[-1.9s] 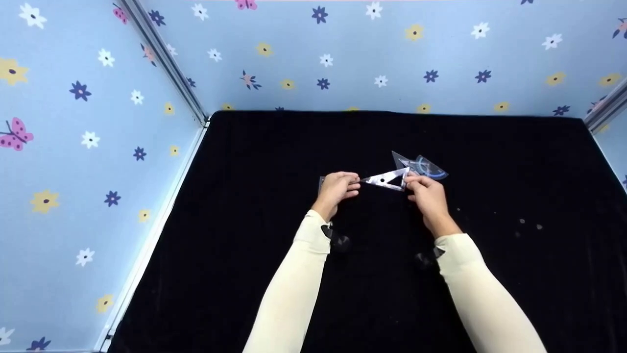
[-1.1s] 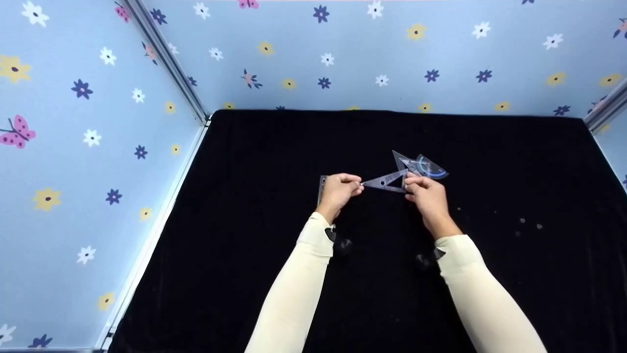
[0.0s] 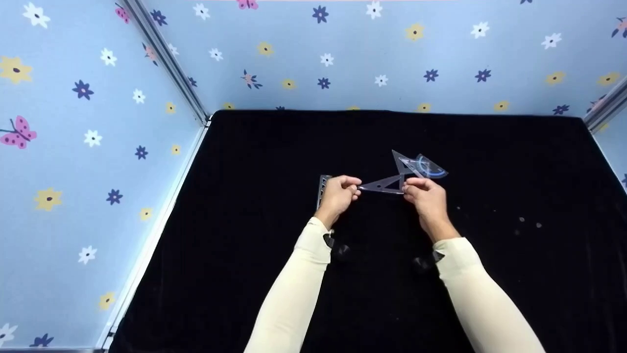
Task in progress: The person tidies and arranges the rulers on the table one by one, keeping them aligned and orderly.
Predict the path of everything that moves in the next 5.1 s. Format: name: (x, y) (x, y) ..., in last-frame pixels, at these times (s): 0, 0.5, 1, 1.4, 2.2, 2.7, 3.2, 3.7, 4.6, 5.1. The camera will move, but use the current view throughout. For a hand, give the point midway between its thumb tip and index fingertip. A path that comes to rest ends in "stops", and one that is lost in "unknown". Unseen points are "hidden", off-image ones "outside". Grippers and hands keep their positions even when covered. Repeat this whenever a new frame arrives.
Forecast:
narrow clear set square with round hole: (389, 185) (387, 190) (387, 191) (387, 194) (385, 201) (381, 208) (381, 215) (379, 222) (373, 230) (370, 235)
left hand: (352, 182) (352, 188) (350, 187) (350, 190) (347, 197) (344, 205) (342, 211) (341, 218) (332, 226) (331, 230)
right hand: (396, 180) (395, 184) (393, 187) (393, 189) (392, 196) (390, 202) (389, 209) (388, 215) (381, 223) (378, 228)

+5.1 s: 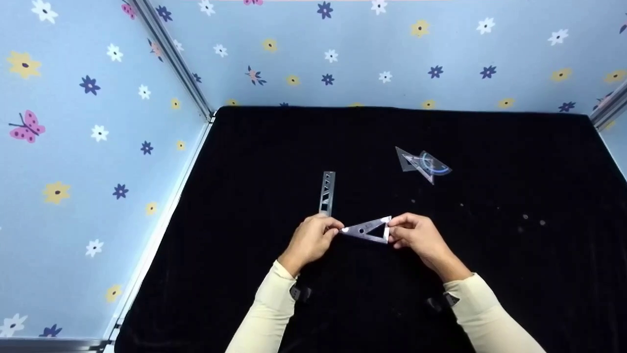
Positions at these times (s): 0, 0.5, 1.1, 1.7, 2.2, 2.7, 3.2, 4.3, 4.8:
right hand: (381, 224) (379, 228) (376, 228) (375, 230) (376, 228) (377, 228) (375, 229) (386, 221) (398, 211)

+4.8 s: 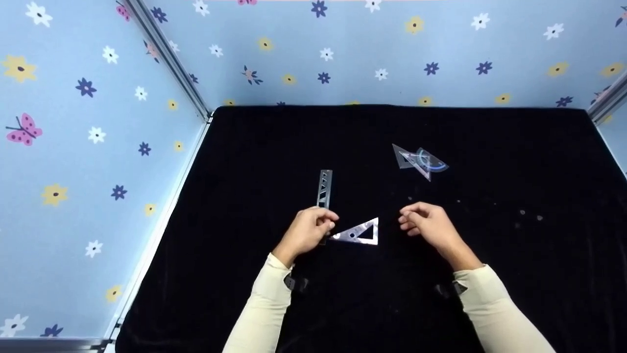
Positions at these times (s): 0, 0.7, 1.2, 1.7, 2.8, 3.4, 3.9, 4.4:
left hand: (328, 217) (353, 208) (365, 198) (372, 190) (390, 173) (398, 167) (404, 166) (410, 170)
right hand: (394, 209) (414, 190) (425, 184) (427, 176) (427, 179) stops

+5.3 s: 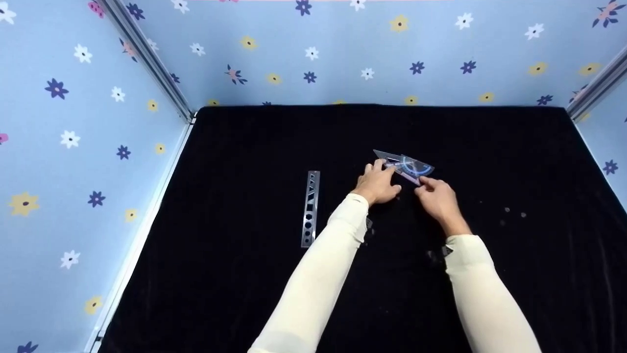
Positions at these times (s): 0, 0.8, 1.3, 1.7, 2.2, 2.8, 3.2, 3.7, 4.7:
clear pinkish isosceles set square: (406, 171) (401, 175) (402, 178) (400, 180) (398, 181) (396, 183) stops
left hand: (391, 172) (376, 166) (376, 169) (377, 174) (373, 177) (372, 180) stops

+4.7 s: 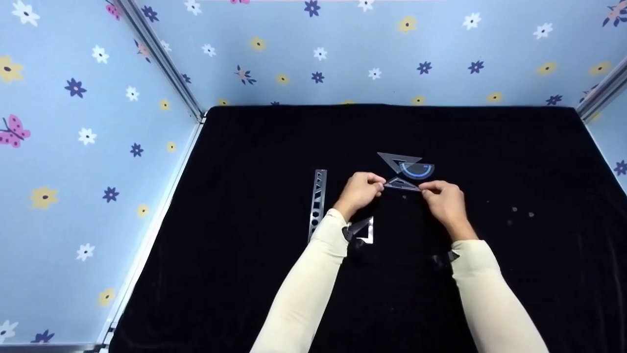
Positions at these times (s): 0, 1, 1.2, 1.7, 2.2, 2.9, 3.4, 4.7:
clear pinkish isosceles set square: (401, 184) (394, 185) (395, 186) (394, 191) (395, 195) (398, 203) (400, 207) (399, 223)
left hand: (376, 181) (371, 181) (370, 184) (369, 189) (368, 194) (371, 201) (372, 206) (371, 222)
right hand: (414, 184) (410, 185) (410, 186) (410, 191) (412, 195) (415, 203) (417, 208) (417, 224)

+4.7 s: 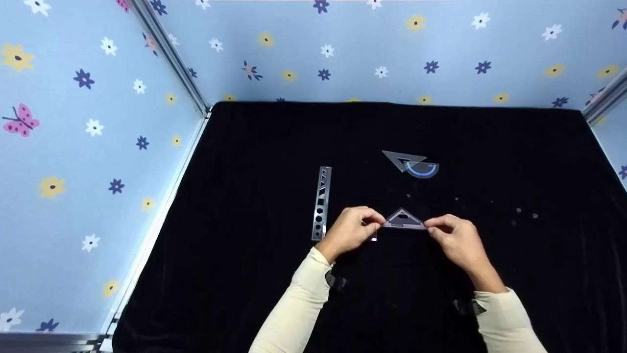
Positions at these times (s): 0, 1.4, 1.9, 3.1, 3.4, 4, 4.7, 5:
clear pinkish isosceles set square: (403, 221) (403, 232) (402, 235) stops
left hand: (375, 220) (376, 233) (375, 237) stops
right hand: (420, 222) (422, 233) (420, 233) stops

